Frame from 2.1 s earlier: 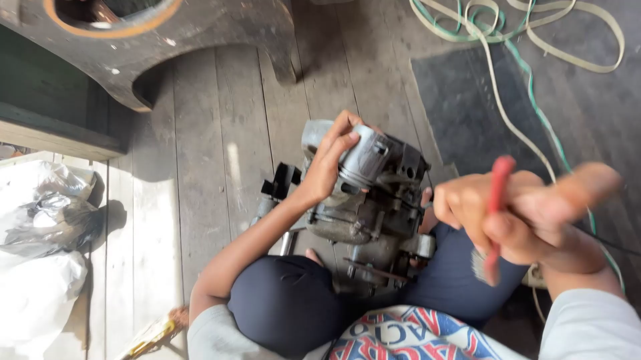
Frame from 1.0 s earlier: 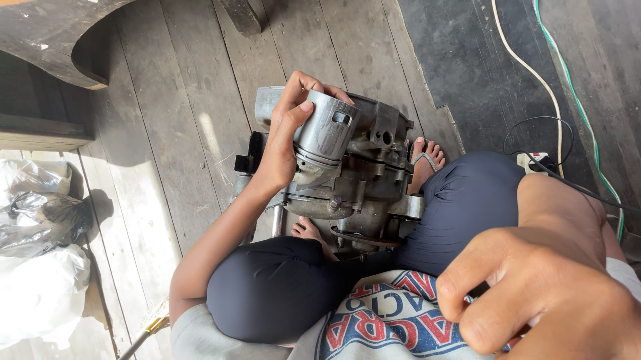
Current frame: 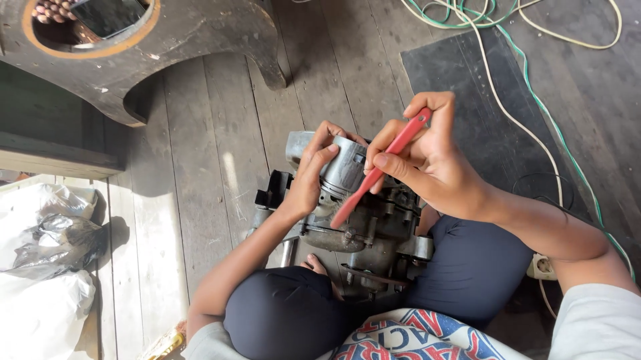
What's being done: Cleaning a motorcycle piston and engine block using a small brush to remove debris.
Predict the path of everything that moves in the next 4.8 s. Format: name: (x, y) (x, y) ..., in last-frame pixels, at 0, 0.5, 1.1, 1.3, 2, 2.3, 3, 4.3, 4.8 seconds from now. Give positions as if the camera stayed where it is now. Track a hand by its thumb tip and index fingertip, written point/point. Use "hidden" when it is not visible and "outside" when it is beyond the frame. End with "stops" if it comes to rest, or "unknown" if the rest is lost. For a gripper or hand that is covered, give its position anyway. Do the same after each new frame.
small red-handled brush: (383, 166) (380, 151) (388, 141) (381, 142) (391, 139) (372, 164) (394, 140) (377, 158) (389, 134)
right hand: (382, 165)/(410, 123) (381, 140)/(413, 106) (387, 121)/(414, 84) (382, 123)/(409, 85) (386, 119)/(415, 82) (367, 153)/(392, 113) (394, 126)/(425, 82) (371, 154)/(385, 100) (388, 117)/(416, 74)

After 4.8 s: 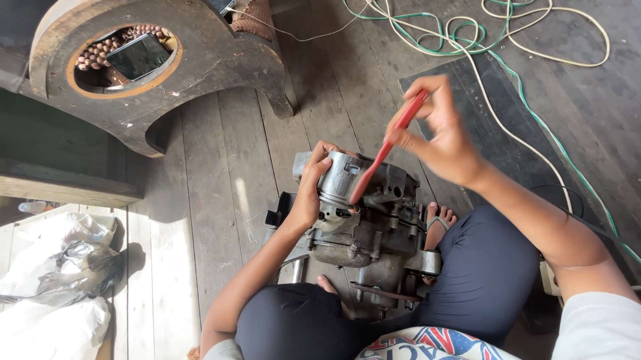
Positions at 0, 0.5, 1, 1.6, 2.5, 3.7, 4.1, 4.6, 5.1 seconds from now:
small red-handled brush: (388, 147) (399, 126) (396, 147) (382, 159) (389, 148) (382, 159) (376, 168) (392, 152) (406, 129)
right hand: (386, 132)/(409, 96) (403, 116)/(428, 76) (393, 134)/(410, 95) (380, 147)/(393, 104) (388, 133)/(403, 90) (379, 147)/(392, 100) (371, 160)/(379, 113) (392, 139)/(407, 95) (410, 114)/(433, 79)

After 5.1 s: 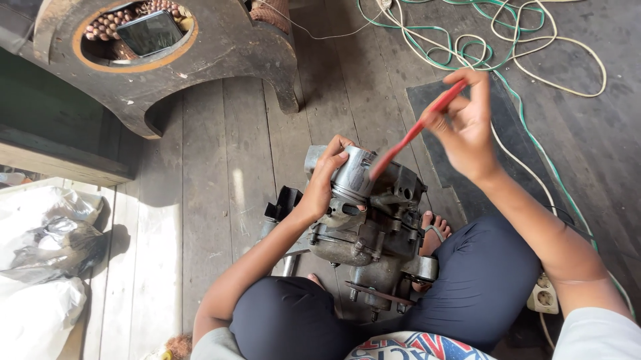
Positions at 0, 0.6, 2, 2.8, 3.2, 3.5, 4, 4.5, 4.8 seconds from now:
small red-handled brush: (418, 128) (392, 157) (387, 164) (393, 155) (406, 140) (415, 128) (411, 137) (401, 142) (404, 136)
right hand: (424, 114)/(449, 82) (394, 145)/(413, 107) (386, 153)/(403, 112) (393, 144)/(417, 106) (410, 128)/(435, 94) (422, 114)/(448, 82) (416, 123)/(439, 88) (403, 132)/(427, 88) (408, 120)/(434, 86)

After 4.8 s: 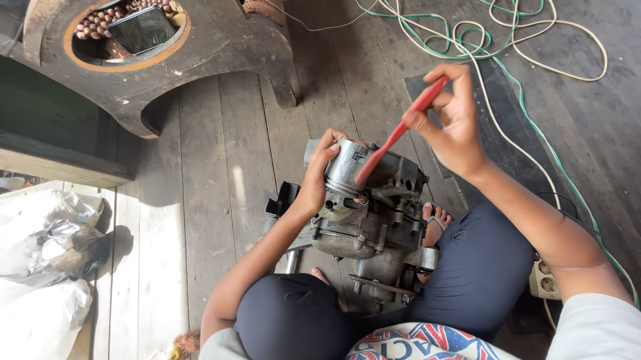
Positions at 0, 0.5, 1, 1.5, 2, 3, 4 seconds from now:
silver metal piston: (349, 167) (347, 170) (347, 170) (359, 179) (365, 179) (368, 200) (369, 210)
small red-handled brush: (401, 130) (403, 129) (391, 152) (433, 129) (435, 139) (398, 183) (383, 195)
left hand: (341, 149)/(353, 149) (338, 150)/(349, 151) (333, 150)/(346, 150) (359, 182)/(359, 155) (380, 214)/(364, 159) (387, 224)/(362, 190) (387, 236)/(370, 195)
right hand: (404, 115)/(428, 78) (408, 112)/(430, 79) (392, 145)/(410, 98) (435, 124)/(467, 69) (435, 136)/(466, 85) (397, 180)/(413, 146) (379, 190)/(386, 162)

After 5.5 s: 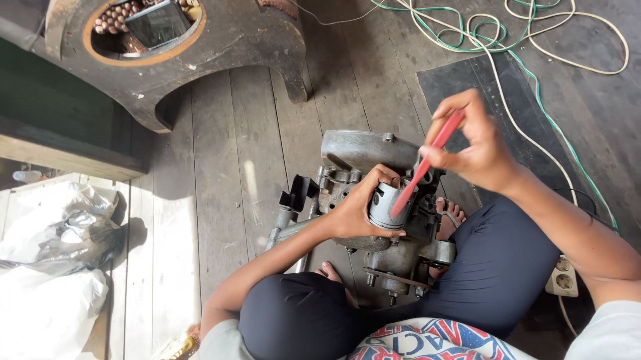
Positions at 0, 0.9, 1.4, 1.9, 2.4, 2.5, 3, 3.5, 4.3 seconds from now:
small red-handled brush: (427, 163) (419, 181) (419, 183) (422, 175) (422, 176) (423, 176) (427, 175) (423, 176) (426, 155)
left hand: (405, 233)/(389, 191) (400, 238)/(386, 191) (394, 242)/(388, 196) (398, 237)/(395, 190) (403, 239)/(385, 189) (406, 239)/(389, 185) (412, 235)/(386, 191) (397, 238)/(386, 188) (389, 248)/(391, 190)
right hand: (421, 150)/(436, 116) (413, 169)/(416, 134) (412, 170)/(413, 137) (415, 162)/(415, 131) (415, 164)/(414, 132) (414, 164)/(414, 132) (414, 162)/(414, 127) (423, 170)/(414, 127) (433, 153)/(429, 112)

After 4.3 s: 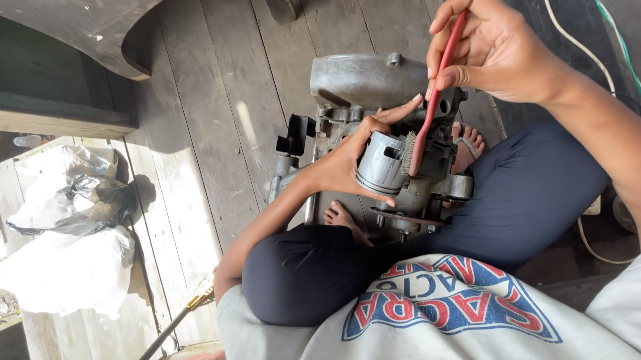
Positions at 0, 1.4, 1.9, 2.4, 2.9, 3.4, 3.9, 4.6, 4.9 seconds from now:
silver metal piston: (383, 164) (390, 156) (400, 162) (382, 162) (385, 166) (389, 174) (391, 177) (402, 184) (410, 176)
small red-handled brush: (435, 93) (438, 98) (445, 99) (443, 100) (444, 99) (445, 98) (446, 98) (447, 95) (449, 90)
left hand: (394, 207)/(393, 141) (387, 197)/(403, 134) (390, 200)/(415, 153) (387, 205)/(381, 135) (388, 206)/(390, 142) (387, 216)/(400, 140) (389, 208)/(391, 153) (399, 224)/(403, 161) (408, 217)/(416, 147)
right hand: (444, 89)/(438, 31) (444, 87)/(432, 43) (447, 84)/(433, 43) (445, 89)/(433, 49) (445, 86)/(431, 47) (445, 85)/(431, 47) (446, 84)/(433, 45) (450, 76)/(444, 66) (451, 75)/(447, 65)

